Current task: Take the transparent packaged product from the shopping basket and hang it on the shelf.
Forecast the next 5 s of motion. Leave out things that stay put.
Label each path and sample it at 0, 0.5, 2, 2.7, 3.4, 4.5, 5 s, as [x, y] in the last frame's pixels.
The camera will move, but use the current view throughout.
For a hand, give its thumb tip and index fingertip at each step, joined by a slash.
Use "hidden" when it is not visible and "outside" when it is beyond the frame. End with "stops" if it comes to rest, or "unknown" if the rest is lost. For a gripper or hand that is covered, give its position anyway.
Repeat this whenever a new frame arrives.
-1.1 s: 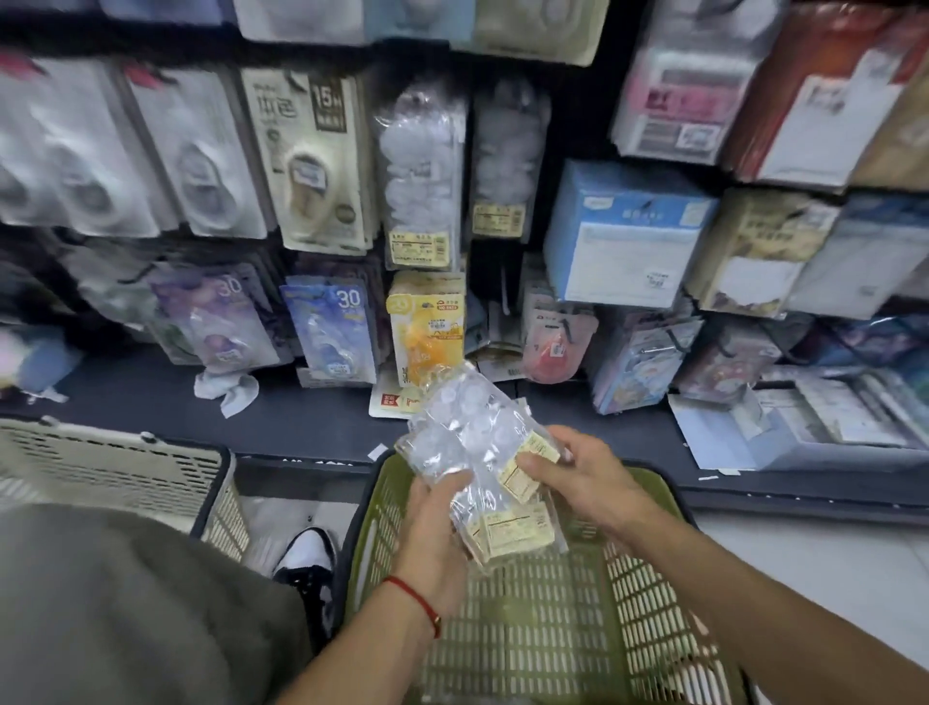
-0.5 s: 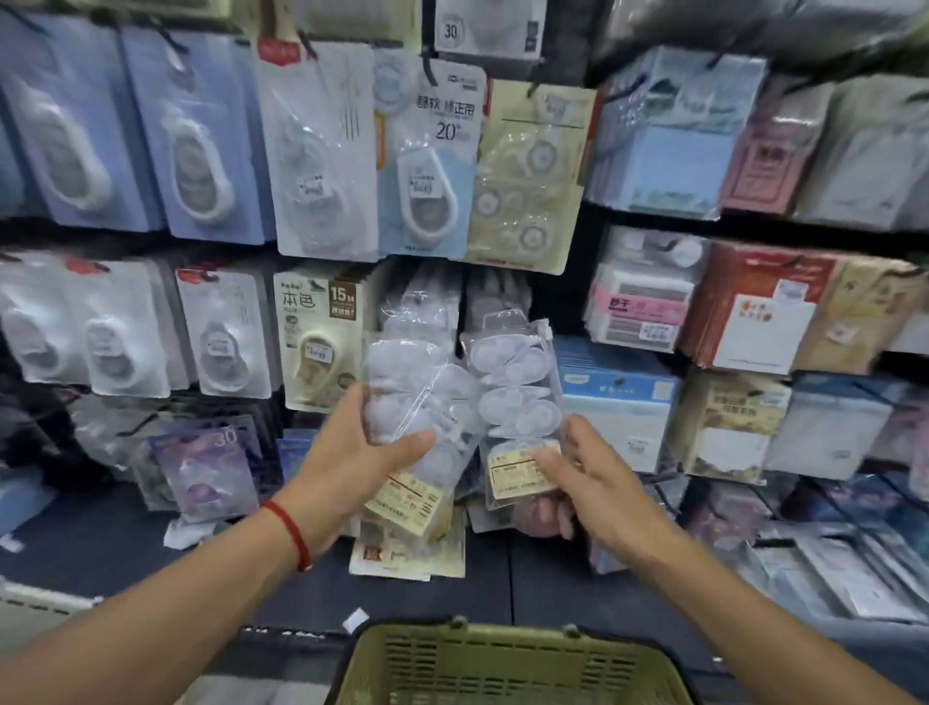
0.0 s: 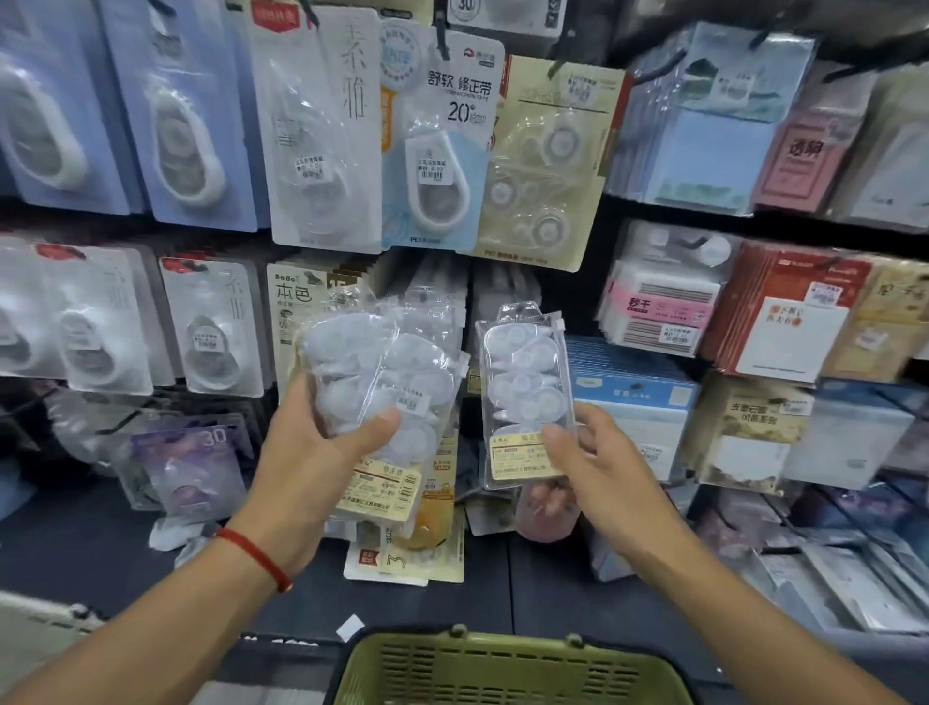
clear correction tape pack with yellow label: [370, 407] [408, 426] [401, 425] [415, 361] stops
clear correction tape pack with yellow label: [523, 395] [488, 439] [521, 394] [505, 403] [514, 393] [499, 387] [499, 387]
left hand: [399, 419]/[367, 365] [423, 406]/[426, 390] [405, 422]/[404, 403] [456, 456]/[451, 397] [466, 475]/[472, 395] [402, 552]/[436, 492] outside
right hand: [544, 425]/[542, 416] [498, 446]/[493, 441] [546, 402]/[531, 416] [530, 407]/[517, 431] [550, 395]/[530, 421] [480, 509]/[471, 498] outside

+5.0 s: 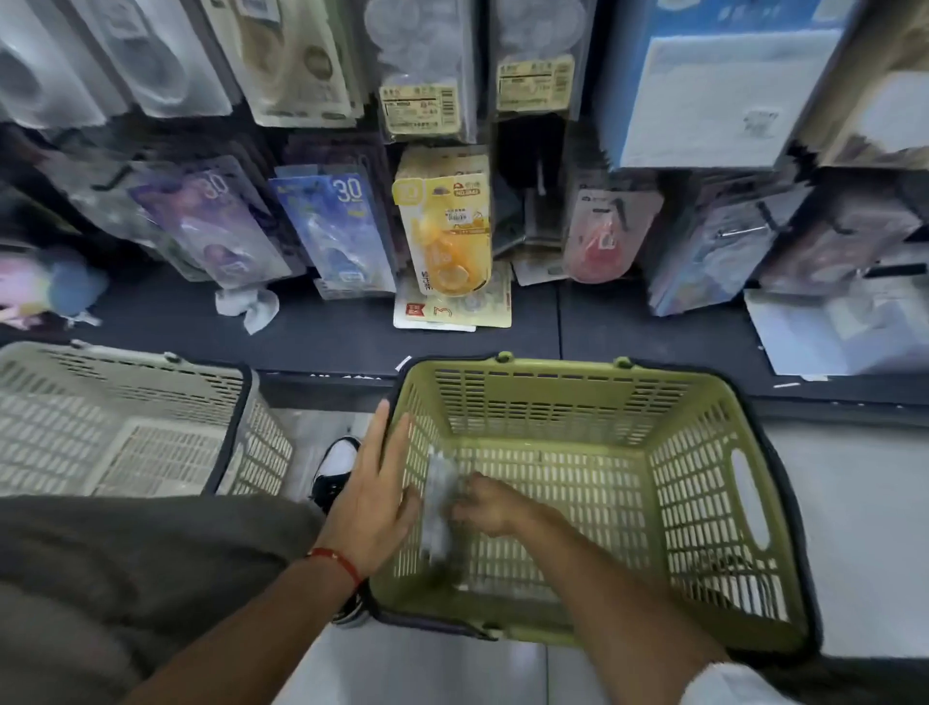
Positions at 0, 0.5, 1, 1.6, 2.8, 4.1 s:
clear correction tape pack with yellow label: [440, 506] [483, 494] [438, 469] [413, 457] outside [390, 37]
clear correction tape pack with yellow label: hidden [510, 593] [510, 593] [530, 454] [571, 1] outside
left hand: [407, 488]/[406, 414] [414, 486]/[419, 427] [437, 469]/[431, 448] [418, 447]/[403, 426] outside [406, 54]/outside
right hand: [439, 509]/[447, 501] [494, 515]/[478, 469] [514, 571]/[509, 552] [569, 463]/[546, 467] outside outside

